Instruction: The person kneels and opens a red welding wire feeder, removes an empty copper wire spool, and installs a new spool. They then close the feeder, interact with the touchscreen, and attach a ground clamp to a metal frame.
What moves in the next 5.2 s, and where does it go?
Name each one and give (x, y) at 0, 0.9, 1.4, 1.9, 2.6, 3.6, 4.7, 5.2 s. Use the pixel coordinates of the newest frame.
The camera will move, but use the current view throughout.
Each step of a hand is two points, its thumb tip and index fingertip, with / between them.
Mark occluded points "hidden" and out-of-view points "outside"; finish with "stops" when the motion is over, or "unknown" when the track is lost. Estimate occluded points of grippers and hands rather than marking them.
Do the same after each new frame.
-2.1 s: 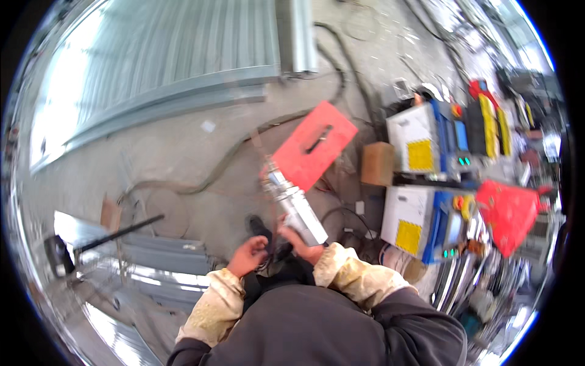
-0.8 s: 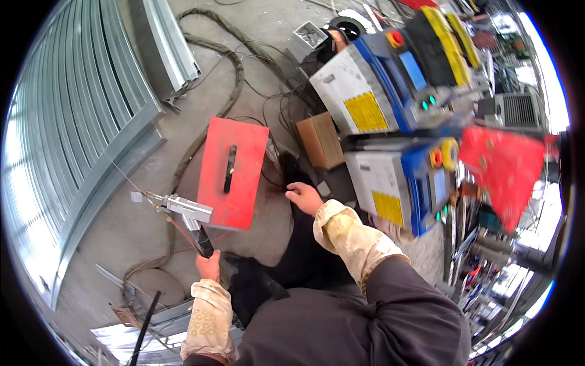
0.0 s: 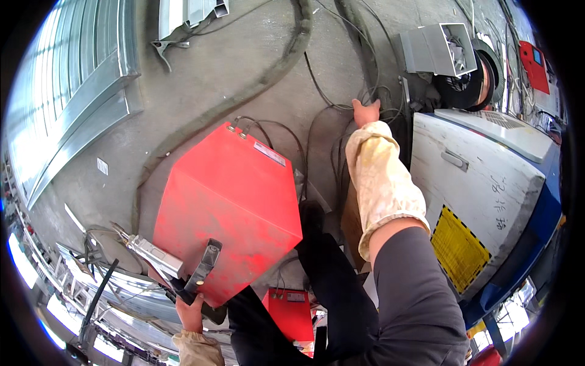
silver welding gun: (157, 259) (167, 225) (147, 253) stops
thin grey ground cable: (334, 103) hidden hidden hidden hidden (82, 302) (164, 178) (203, 161)
left hand: (201, 295)/(192, 287) (206, 292)/(191, 281) (132, 306)/(157, 306) (157, 293)/(168, 289) (175, 311)/(185, 302) (198, 333)/(204, 325) (178, 286)/(161, 277) (187, 290)/(167, 284)
right hand: (351, 100)/(374, 100) (440, 345)/(429, 337) outside outside (157, 148)/(167, 153) (174, 150)/(186, 152) (203, 55)/(194, 32) (201, 56)/(190, 30)

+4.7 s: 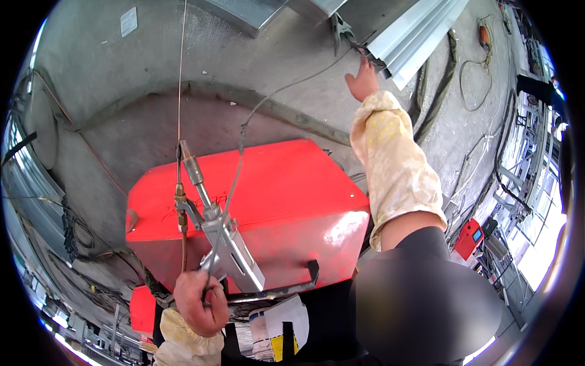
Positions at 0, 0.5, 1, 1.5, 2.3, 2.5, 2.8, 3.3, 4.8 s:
metal ground clamp: (341, 32) (341, 32) (339, 37) (336, 40) (345, 58) (347, 60) (347, 64) (332, 105) (321, 94)
thin grey ground cable: (243, 137) (273, 150) (293, 160) (277, 164) (309, 176) (314, 177) (296, 178) (258, 171) (268, 174)
left hand: (215, 287)/(203, 272) (233, 296)/(222, 288) (238, 297)/(230, 288) (240, 297)/(236, 290) (238, 295)/(239, 287) (235, 293)/(238, 286) (235, 288)/(236, 283) (231, 282)/(234, 273) (236, 287)/(234, 275)
right hand: (347, 74)/(363, 54) (340, 69)/(357, 44) (333, 56)/(351, 46) (336, 55)/(350, 54) (360, 66)/(363, 73) (363, 68)/(366, 77) (361, 79)/(366, 87) (338, 123)/(345, 103) (373, 115)/(357, 114)

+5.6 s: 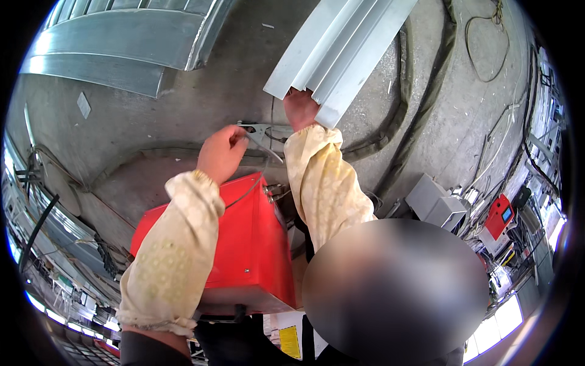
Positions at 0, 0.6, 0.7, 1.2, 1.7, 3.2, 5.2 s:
thin grey ground cable: (245, 194) (265, 147) (268, 138) (289, 94) (219, 219) outside outside
left hand: (244, 142)/(241, 135) (281, 109)/(276, 99) (275, 105)/(273, 96) (200, 118)/(196, 112) (237, 282)/(234, 268) outside outside
right hand: (322, 82)/(309, 71) (321, 76)/(309, 67) (322, 75)/(310, 66) (314, 76)/(309, 67) (255, 148)/(249, 154) unknown

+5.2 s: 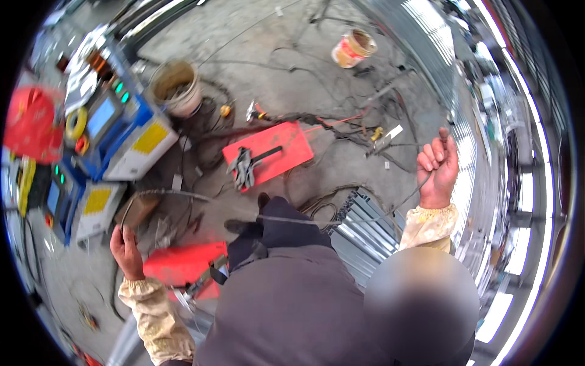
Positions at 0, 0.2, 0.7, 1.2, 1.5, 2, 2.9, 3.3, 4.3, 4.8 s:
metal ground clamp: hidden hidden hidden (416, 96) (381, 104) (394, 122) (411, 102) (387, 102) (387, 111) (371, 108)
thin grey ground cable: (247, 211) (299, 188) (333, 135) (402, 82) hidden hidden (397, 100) hidden hidden hidden
left hand: (126, 227)/(130, 236) (129, 184)/(129, 195) (133, 66)/(132, 67) (329, 59)/(324, 64) (375, 106)/(374, 111) (413, 120)/(412, 119) (398, 99)/(394, 105) (385, 106)/(378, 106) (370, 98)/(366, 100) (369, 95)/(363, 98)
right hand: (452, 136)/(443, 128) (470, 174)/(463, 167) (448, 137)/(442, 133) (410, 87)/(404, 87) (375, 113)/(370, 113) (400, 122)/(389, 120) (411, 102)/(410, 99) (390, 108)/(395, 101) (384, 109)/(380, 112) (368, 111)/(367, 116)

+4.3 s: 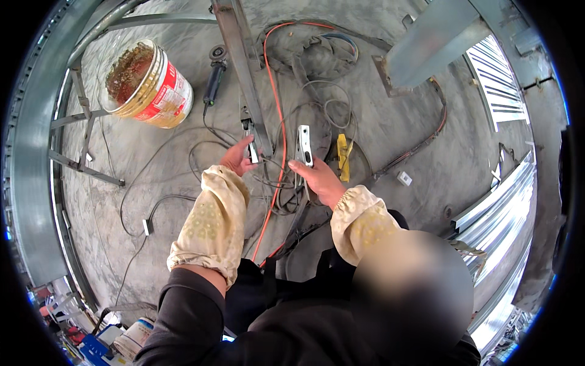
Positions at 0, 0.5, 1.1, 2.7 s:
metal ground clamp: (304, 148) (273, 158) (269, 171) (263, 166)
left hand: (251, 135)/(254, 142) (243, 137)/(245, 145) (238, 174)/(241, 178) (263, 333)/(257, 317)
right hand: (293, 160)/(293, 163) (274, 172)/(285, 173) (263, 168)/(260, 176) (322, 263)/(320, 262)

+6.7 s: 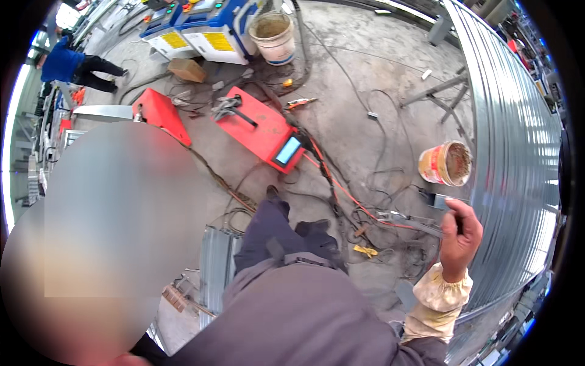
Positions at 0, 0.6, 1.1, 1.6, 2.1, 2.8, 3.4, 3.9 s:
right hand: (451, 223)/(455, 206) (305, 156)/(304, 146) (249, 109)/(251, 106) (239, 75)/(243, 76) (213, 65)/(218, 67) (234, 47)/(237, 49) (207, 13)/(213, 14) (213, 8)/(215, 13)

